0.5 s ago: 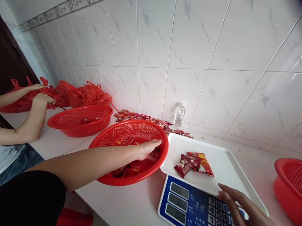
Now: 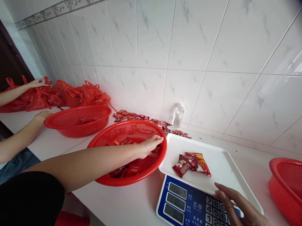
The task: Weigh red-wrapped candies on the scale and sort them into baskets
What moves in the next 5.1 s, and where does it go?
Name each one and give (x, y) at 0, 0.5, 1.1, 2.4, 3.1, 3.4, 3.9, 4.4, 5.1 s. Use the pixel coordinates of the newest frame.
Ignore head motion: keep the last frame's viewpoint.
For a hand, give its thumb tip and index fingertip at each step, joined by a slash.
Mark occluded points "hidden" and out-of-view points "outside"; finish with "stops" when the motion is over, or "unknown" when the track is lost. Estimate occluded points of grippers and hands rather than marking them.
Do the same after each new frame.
red and yellow snack packet: (200, 163) (200, 163) (200, 163) (200, 163) (200, 163) (214, 164) (209, 161) (209, 161) (212, 162)
dark red packet with white lettering: (183, 166) (183, 166) (183, 166) hidden hidden hidden (194, 152) (188, 161) hidden
small red candy with yellow lettering: hidden (161, 138) (198, 163) (207, 176) (207, 176) (207, 176) (207, 176) (207, 176) hidden
left hand: (165, 138)/(162, 142) (164, 139)/(160, 138) (190, 161)/(193, 161) (211, 182)/(202, 154) (219, 179)/(207, 153) (218, 176)/(212, 158) (203, 142)/(203, 140) (196, 156)/(190, 148) (212, 171)/(208, 162)

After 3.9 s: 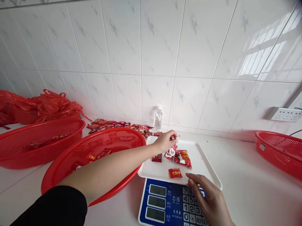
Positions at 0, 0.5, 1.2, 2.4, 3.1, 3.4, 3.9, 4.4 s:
red and yellow snack packet: (183, 158) (183, 158) (186, 159) (172, 157) (181, 153) (182, 153) (184, 150) (165, 147)
dark red packet with white lettering: (170, 153) (166, 162) hidden (179, 171) (188, 167) (185, 165) (182, 153) (162, 149)
left hand: (177, 142)/(178, 140) (172, 156)/(168, 150) (187, 167)/(184, 159) (182, 173)/(175, 146) (192, 175)/(189, 160) (193, 172)/(189, 162) (187, 158)/(186, 153) (167, 154)/(166, 148)

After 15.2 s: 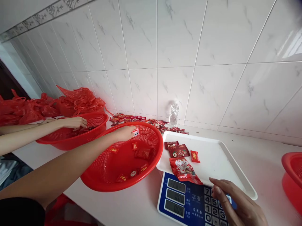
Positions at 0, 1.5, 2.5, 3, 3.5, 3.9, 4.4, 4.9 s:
large red and white snack packet: (185, 171) (185, 171) (279, 160) hidden hidden hidden hidden hidden
dark red candy packet: (179, 151) (179, 151) (179, 151) (179, 151) (179, 151) (179, 151) (179, 151) (172, 151)
red candy packet with white print: (135, 132) (167, 152) stops
left hand: (135, 135)/(136, 135) (196, 218)/(210, 224) (171, 188)/(175, 181) (165, 179)/(166, 173) (163, 178)/(165, 169) stops
right hand: (218, 192)/(210, 183) (197, 196)/(190, 179) (298, 163)/(287, 165) (244, 159)/(244, 151) (194, 152)/(194, 147) outside (209, 150)/(209, 143) (172, 147)/(177, 146)

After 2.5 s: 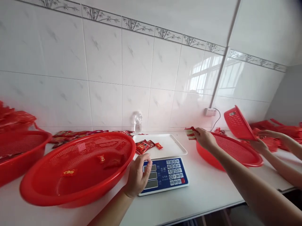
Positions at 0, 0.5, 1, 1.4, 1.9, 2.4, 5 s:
dark red candy packet: (150, 144) (150, 144) (150, 144) (150, 144) (150, 144) (145, 148) hidden
left hand: (150, 164)/(152, 156) (145, 160)/(145, 154) (143, 160)/(144, 153) (144, 161)/(143, 154) (142, 160)/(143, 154) (142, 161)/(142, 155) outside/(180, 200)
right hand: (195, 131)/(194, 134) (182, 138)/(182, 135) (159, 145)/(159, 143) (208, 138)/(205, 138) (167, 140)/(167, 137) (144, 146)/(147, 146) (141, 150)/(137, 148)

